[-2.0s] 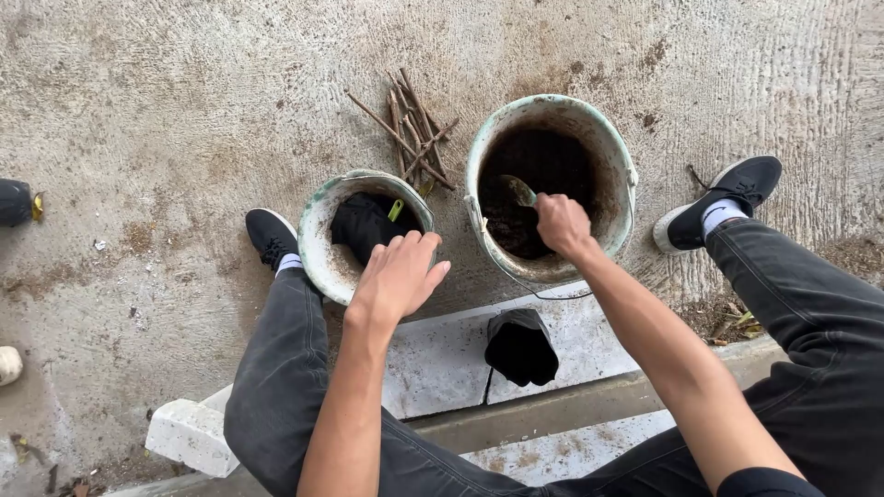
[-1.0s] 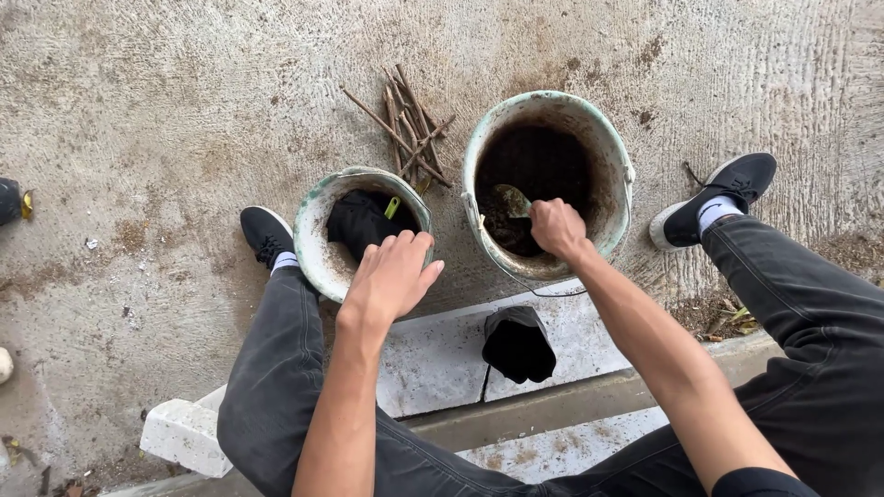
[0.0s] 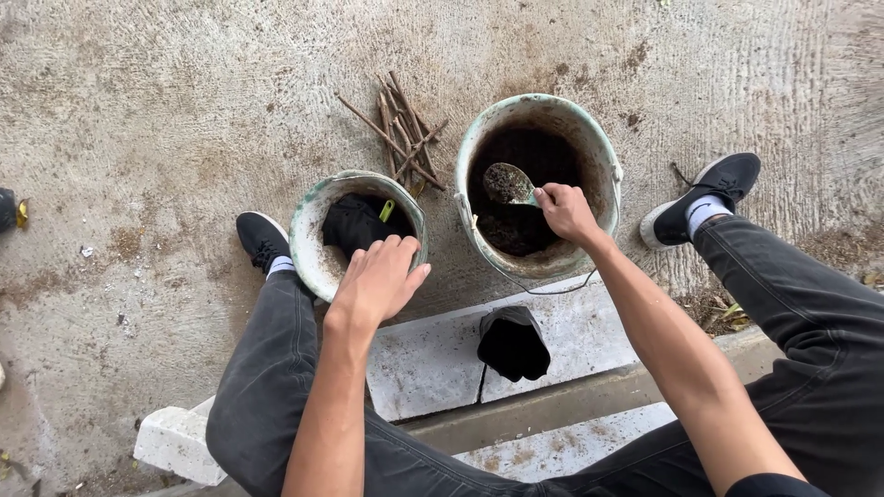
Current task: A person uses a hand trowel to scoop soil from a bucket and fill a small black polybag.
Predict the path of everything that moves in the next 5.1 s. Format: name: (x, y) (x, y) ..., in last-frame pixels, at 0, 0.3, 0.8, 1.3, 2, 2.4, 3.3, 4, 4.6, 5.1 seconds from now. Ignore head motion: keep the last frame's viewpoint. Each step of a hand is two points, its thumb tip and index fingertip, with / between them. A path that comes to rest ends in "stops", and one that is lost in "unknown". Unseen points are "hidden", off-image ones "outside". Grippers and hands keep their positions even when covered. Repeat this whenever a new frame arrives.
mint green hand trowel: (518, 189) (521, 190) (545, 238) (535, 343) (521, 344) (532, 338) (536, 359) (543, 360) (519, 342) (539, 345)
left hand: (427, 267)/(417, 253) (431, 281)/(424, 268) (473, 320)/(464, 312) (491, 350)/(476, 327) (479, 349)/(471, 350) (478, 349)/(470, 351) (480, 347)/(474, 352) (480, 348)/(474, 351) stops
right hand: (536, 189)/(540, 205) (543, 193)/(544, 206) (573, 248)/(569, 253) (554, 346)/(562, 347) (562, 356)/(545, 348) (579, 349)/(557, 346) (566, 369)/(567, 370) (582, 370)/(580, 375) (561, 356)/(541, 347) (573, 348)/(565, 345)

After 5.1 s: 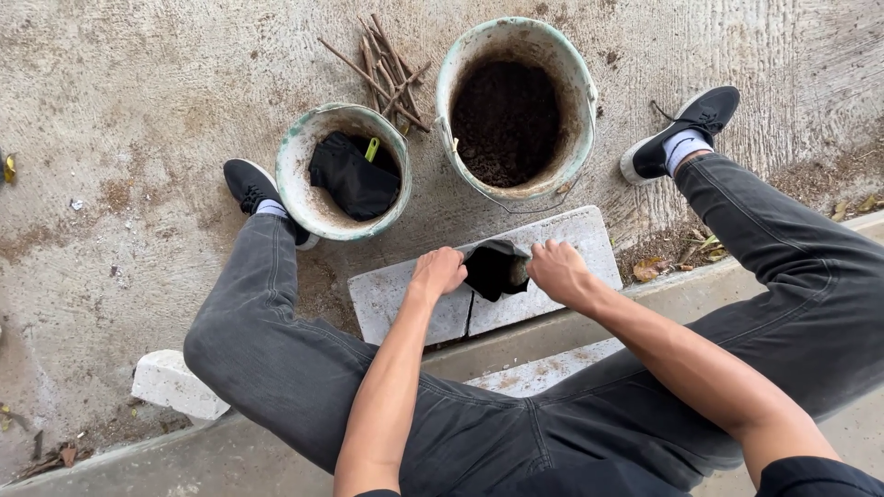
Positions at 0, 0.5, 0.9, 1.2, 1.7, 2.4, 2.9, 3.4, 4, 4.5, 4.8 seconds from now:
mint green hand trowel: (521, 271) (521, 275) (500, 264) (509, 265) (514, 280) (508, 272) (515, 266) (522, 276) (515, 277) (507, 284) (524, 281)
right hand: (552, 270)/(545, 269) (549, 275)/(544, 276) (542, 274)/(529, 272) (544, 274)/(530, 276) (548, 282)/(546, 289) (553, 272)/(535, 277) (557, 265)/(541, 271) (561, 270)/(549, 276) (555, 279)/(544, 281) (540, 284)/(530, 287) (558, 280)/(550, 283)

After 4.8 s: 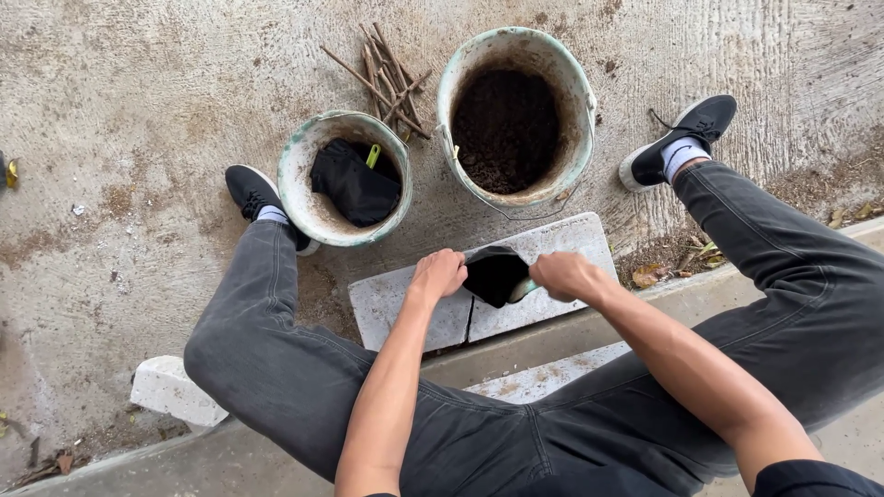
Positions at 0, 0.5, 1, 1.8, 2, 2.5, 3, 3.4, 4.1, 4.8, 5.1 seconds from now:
mint green hand trowel: (525, 287) (515, 283) (495, 281) (495, 286) (496, 282) (494, 282) (497, 280) (497, 280) (516, 260) (512, 281) (516, 233)
right hand: (559, 286)/(551, 290) (552, 288)/(544, 290) (538, 287)/(525, 289) (527, 286)/(521, 293) (530, 284)/(525, 291) (529, 283)/(524, 289) (527, 289)/(525, 292) (533, 282)/(526, 288) (552, 275)/(543, 278) (554, 283)/(527, 268) (544, 260)/(550, 256)

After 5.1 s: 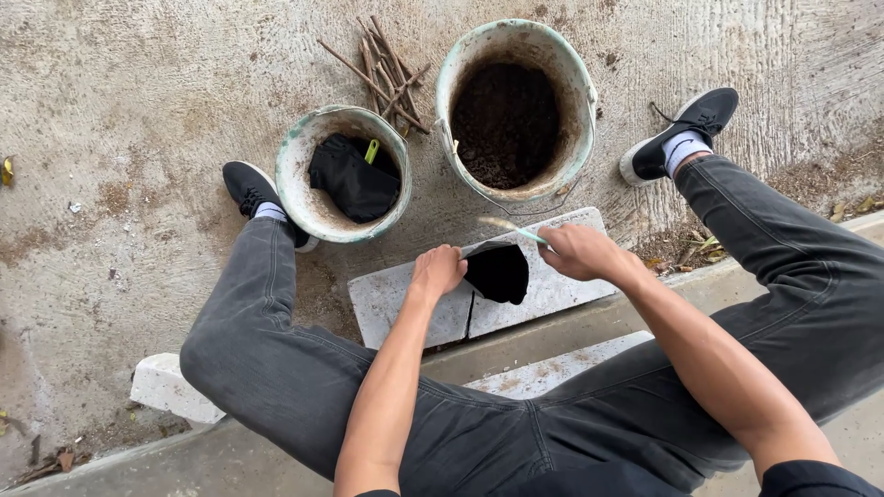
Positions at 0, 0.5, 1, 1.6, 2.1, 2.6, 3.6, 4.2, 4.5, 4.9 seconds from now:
mint green hand trowel: (515, 229) (514, 243) (520, 236) (513, 245) (502, 224) (510, 230) (509, 230) (506, 154) (508, 110) (476, 124)
small black polybag: (496, 272) (499, 274) (507, 274) (500, 259) (500, 258) (502, 266) (498, 254) (501, 272) stops
left hand: (464, 267)/(455, 269) (471, 281)/(459, 287) (489, 282)/(463, 291) (475, 264)/(458, 270) (478, 275)/(468, 279) (484, 271)/(465, 275) (467, 273)/(459, 277) (476, 261)/(458, 265) (483, 259)/(467, 260) (485, 255)/(470, 258)
right hand: (544, 256)/(550, 252) (527, 278)/(539, 282) (531, 275)/(549, 272) (532, 274)/(546, 275) (525, 253)/(536, 253) (526, 262)/(541, 255) (527, 267)/(539, 270) (528, 178)/(539, 189) (529, 135)/(531, 127) (495, 159)/(490, 140)

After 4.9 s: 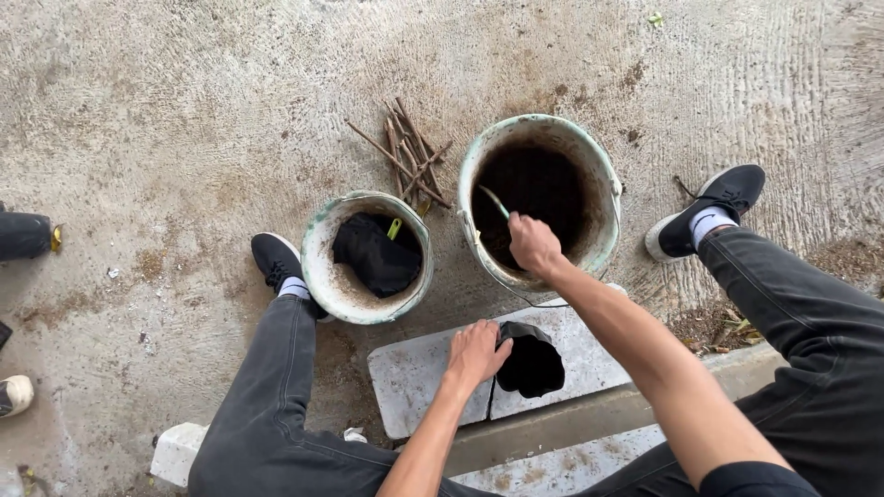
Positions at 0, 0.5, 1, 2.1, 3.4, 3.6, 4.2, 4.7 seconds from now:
mint green hand trowel: (500, 206) (528, 195) (519, 223) (508, 223) (523, 224) (530, 226) (548, 339) (553, 364)
left hand: (509, 343)/(494, 345) (512, 343)/(495, 345) (512, 343)/(495, 342) (512, 346)/(494, 342) (502, 350)/(491, 346) (504, 350)/(492, 347) (495, 350)/(483, 352) (492, 352)/(484, 354)
right hand: (519, 240)/(514, 221) (550, 231)/(547, 211) (546, 245)/(547, 244) (533, 242)/(531, 237) (544, 221)/(555, 238) (557, 226)/(568, 244) (581, 336)/(598, 351) (581, 362)/(596, 369)

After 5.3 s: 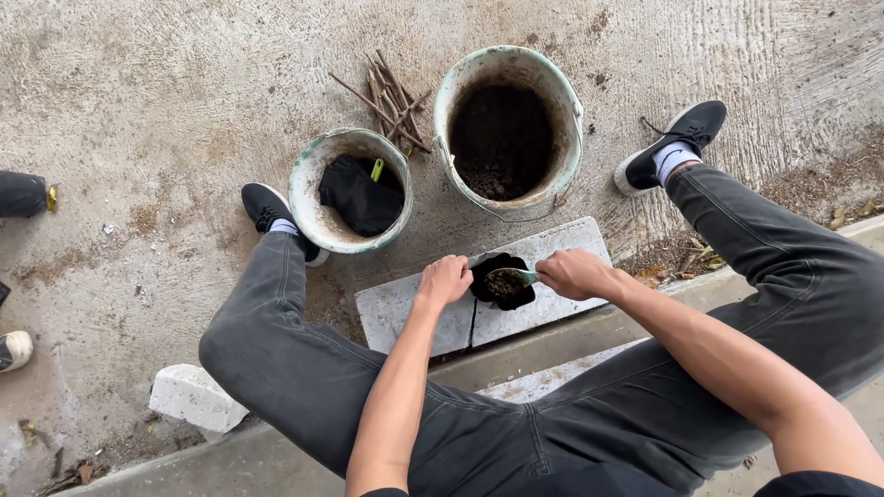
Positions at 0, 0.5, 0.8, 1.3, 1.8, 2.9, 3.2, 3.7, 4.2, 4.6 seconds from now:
mint green hand trowel: (517, 276) (503, 271) (504, 271) (524, 284) (500, 268) (502, 284) (499, 267) (529, 281) (516, 282) (500, 283)
right hand: (542, 280)/(550, 283) (546, 277)/(528, 269) (541, 277)/(524, 272) (555, 287)/(552, 289) (534, 275)/(525, 273) (539, 278)/(523, 286) (535, 271)/(521, 271) (559, 268)/(555, 276) (550, 271)/(542, 280) (532, 281)/(528, 289)

